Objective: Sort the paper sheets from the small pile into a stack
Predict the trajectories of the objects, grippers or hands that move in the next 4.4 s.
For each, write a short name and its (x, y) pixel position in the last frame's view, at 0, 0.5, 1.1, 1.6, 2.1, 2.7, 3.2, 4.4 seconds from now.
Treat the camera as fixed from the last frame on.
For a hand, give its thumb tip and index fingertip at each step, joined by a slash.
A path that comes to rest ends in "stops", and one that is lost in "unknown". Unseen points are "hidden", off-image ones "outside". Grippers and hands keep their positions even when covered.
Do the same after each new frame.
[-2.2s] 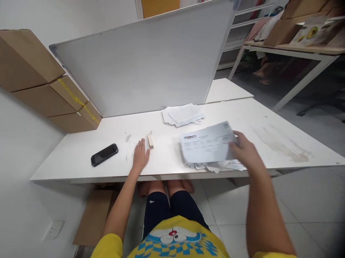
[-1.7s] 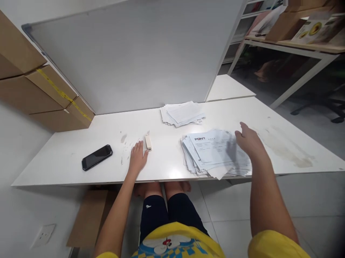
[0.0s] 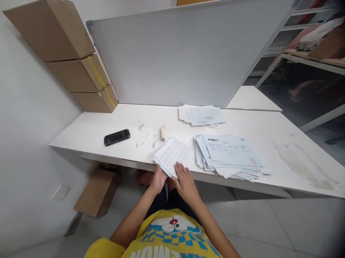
white sheet with faint text: (172, 156) (169, 158) (167, 150) (167, 162) (164, 152) (165, 145) (167, 144) (231, 147)
small cream stapler: (163, 133) (163, 133) (163, 133) (163, 133) (163, 133) (163, 133) (160, 127) (162, 132)
left hand: (160, 162)/(165, 155) (161, 165)/(159, 159) (152, 150)/(153, 145) (151, 165)/(149, 159) (148, 158)/(145, 148) (146, 145)/(147, 138) (165, 138)/(163, 129) (161, 137)/(157, 129)
right hand: (173, 177)/(172, 164) (170, 185)/(164, 175) (185, 158)/(183, 152) (185, 172)/(182, 169) (182, 156)/(180, 148) (182, 150)/(184, 140) (180, 150)/(181, 138) (195, 116)/(198, 116)

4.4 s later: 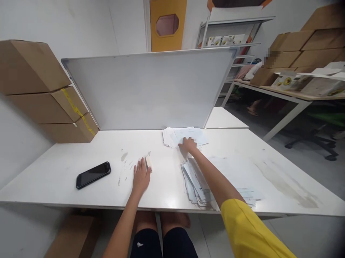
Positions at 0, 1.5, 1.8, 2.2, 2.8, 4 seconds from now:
PONY Testing Report cover sheet: (189, 136) (162, 200) (156, 203) (149, 190) (149, 191) (147, 187)
left hand: (150, 169)/(144, 159) (137, 198)/(135, 192) (131, 202)/(133, 203) (130, 189)/(130, 197) (131, 191)/(133, 185) (132, 185)/(131, 177)
right hand: (182, 140)/(184, 140) (182, 200)/(179, 194) (177, 198)/(174, 186) (168, 184)/(164, 175) (169, 177)/(164, 170) (156, 177)/(153, 172)

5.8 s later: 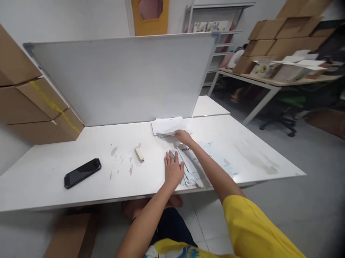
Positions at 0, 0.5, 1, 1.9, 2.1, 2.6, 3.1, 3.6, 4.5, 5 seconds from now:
white sheet with dense text: (171, 127) (163, 177) (151, 176) (155, 170) (157, 167) (155, 165) (206, 155) (204, 162) stops
blank white sheet: hidden (170, 130) (170, 130) (170, 130) (170, 130) (170, 130) (170, 130) (170, 130) (164, 124) (158, 175)
left hand: (182, 159)/(176, 149) (144, 179)/(147, 175) (137, 175)/(136, 170) (143, 163)/(143, 154) (141, 162)/(147, 156) (145, 169)/(145, 155) (144, 166)/(143, 154) (143, 165)/(144, 153) (144, 165)/(143, 153) (138, 170)/(137, 161)
right hand: (175, 133)/(172, 134) (162, 200)/(159, 187) (168, 167)/(168, 163) (170, 163)/(168, 160) (173, 160)/(170, 157) (172, 164)/(168, 158) (220, 149)/(221, 144) (204, 131)/(202, 126) (175, 125)/(174, 124) (174, 177)/(175, 172)

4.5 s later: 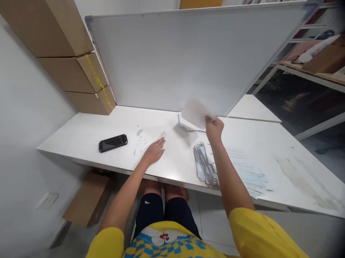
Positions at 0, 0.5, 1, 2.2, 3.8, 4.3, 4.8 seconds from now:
blank white sheet: (196, 114) (180, 163) (174, 164) (172, 161) (230, 156) (235, 157) (235, 157)
left hand: (164, 150)/(166, 139) (160, 152)/(160, 144) (153, 156)/(154, 150) (152, 152)/(154, 147) (161, 151)/(163, 142) stops
right hand: (207, 118)/(205, 117) (194, 168)/(195, 164) (191, 167)/(191, 166) (188, 169)/(185, 162) (248, 156)/(250, 143) (187, 129)/(187, 123) (204, 121)/(200, 120)

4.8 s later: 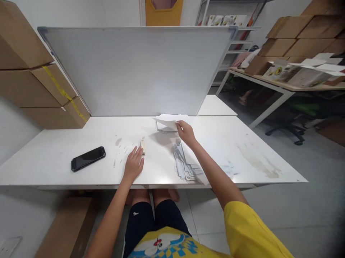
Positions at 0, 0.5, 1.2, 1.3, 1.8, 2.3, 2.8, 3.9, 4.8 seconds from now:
blank white sheet: (172, 120) (159, 164) (145, 170) (148, 169) (145, 171) (145, 172) (152, 166) (154, 175) (156, 163)
left hand: (143, 158)/(144, 148) (144, 165)/(140, 157) (122, 173)/(122, 167) (97, 172)/(98, 163) (83, 167)/(83, 162) unknown
right hand: (177, 124)/(174, 125) (176, 168)/(178, 165) (165, 171)/(163, 168) (167, 172)/(165, 170) (166, 172)/(164, 170) (166, 172)/(164, 170) (172, 173)/(170, 170) (172, 181)/(170, 175) (171, 167)/(170, 159)

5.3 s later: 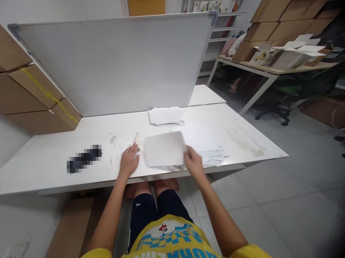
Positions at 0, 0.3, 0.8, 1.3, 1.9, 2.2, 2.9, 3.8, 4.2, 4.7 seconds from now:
blank white sheet: (164, 149) (194, 140) stops
blank white sheet: hidden hidden (165, 115) (163, 115) (159, 139) (160, 153) (150, 168) (139, 172) (136, 176) (142, 164)
small bunch of white sheets: hidden hidden hidden hidden hidden hidden (157, 168) (151, 130) (160, 120) (163, 119)
left hand: (138, 156)/(138, 145) (135, 153)/(134, 144) (136, 153)/(132, 144) (135, 153)/(134, 146) (144, 150)/(146, 146) (139, 157)/(144, 153) (133, 167)/(135, 166) (119, 173)/(116, 169) (117, 174)/(116, 168) (123, 164)/(116, 157)
right hand: (188, 153)/(186, 146) (211, 140)/(210, 136) (167, 122)/(169, 119) (166, 119)/(167, 119) (178, 141)/(175, 137) (180, 152)/(176, 149) (171, 174)/(172, 171) (162, 138)/(163, 134) (144, 129)/(149, 125) (162, 162)/(161, 157)

